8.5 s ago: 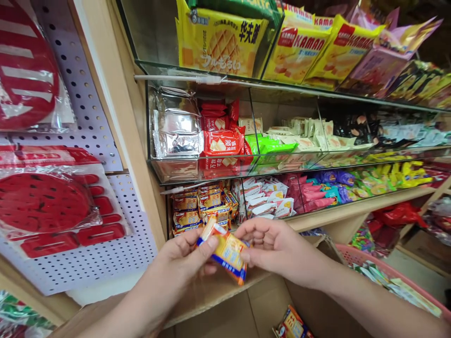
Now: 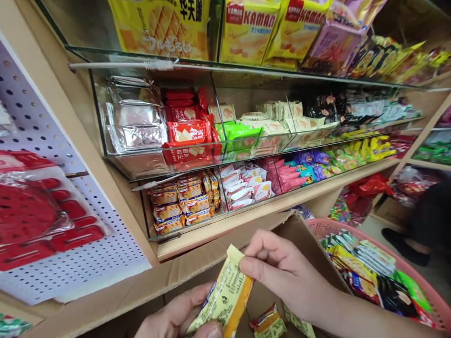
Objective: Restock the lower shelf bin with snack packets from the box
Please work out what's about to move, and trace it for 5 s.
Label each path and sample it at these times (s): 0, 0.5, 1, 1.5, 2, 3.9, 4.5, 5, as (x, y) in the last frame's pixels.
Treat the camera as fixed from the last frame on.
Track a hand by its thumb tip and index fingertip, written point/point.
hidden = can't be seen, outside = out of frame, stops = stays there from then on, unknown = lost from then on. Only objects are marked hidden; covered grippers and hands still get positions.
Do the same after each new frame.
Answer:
orange and blue snack packet: (225, 296) (208, 268) (238, 194) (227, 197) hidden hidden hidden hidden
orange and blue snack packet: (300, 323) (300, 323) (300, 323) hidden hidden hidden (223, 250) (211, 231)
right hand: (235, 262)/(249, 272) (239, 298)/(223, 304) (233, 207)/(243, 189) (227, 192)/(234, 184) (220, 200)/(218, 199) (287, 317)/(271, 314) (232, 260)/(223, 221) (236, 229)/(219, 226)

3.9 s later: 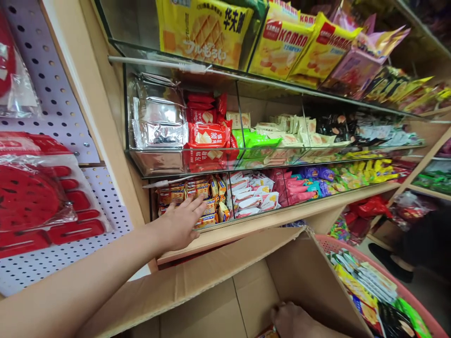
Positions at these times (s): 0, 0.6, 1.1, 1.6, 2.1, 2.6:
orange and blue snack packet: hidden (236, 259) (223, 237) (241, 202) (222, 197) (217, 188)
left hand: (197, 234)/(208, 210) (229, 238)/(223, 215) unknown
right hand: outside/(269, 334) (253, 272)/(240, 228) (252, 238)/(236, 233) (247, 201)/(247, 183) (223, 199)/(221, 192) (220, 201)/(216, 198)

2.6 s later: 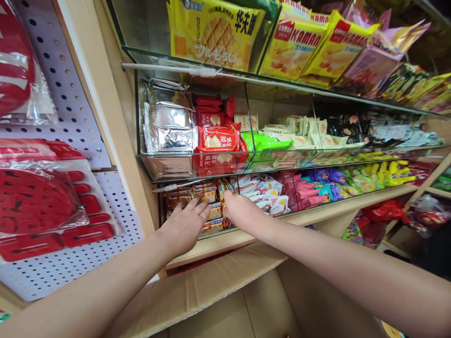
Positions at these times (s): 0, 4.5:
left hand: (202, 228)/(211, 213) (178, 270)/(175, 261)
right hand: (229, 205)/(225, 201) (219, 209)/(223, 209)

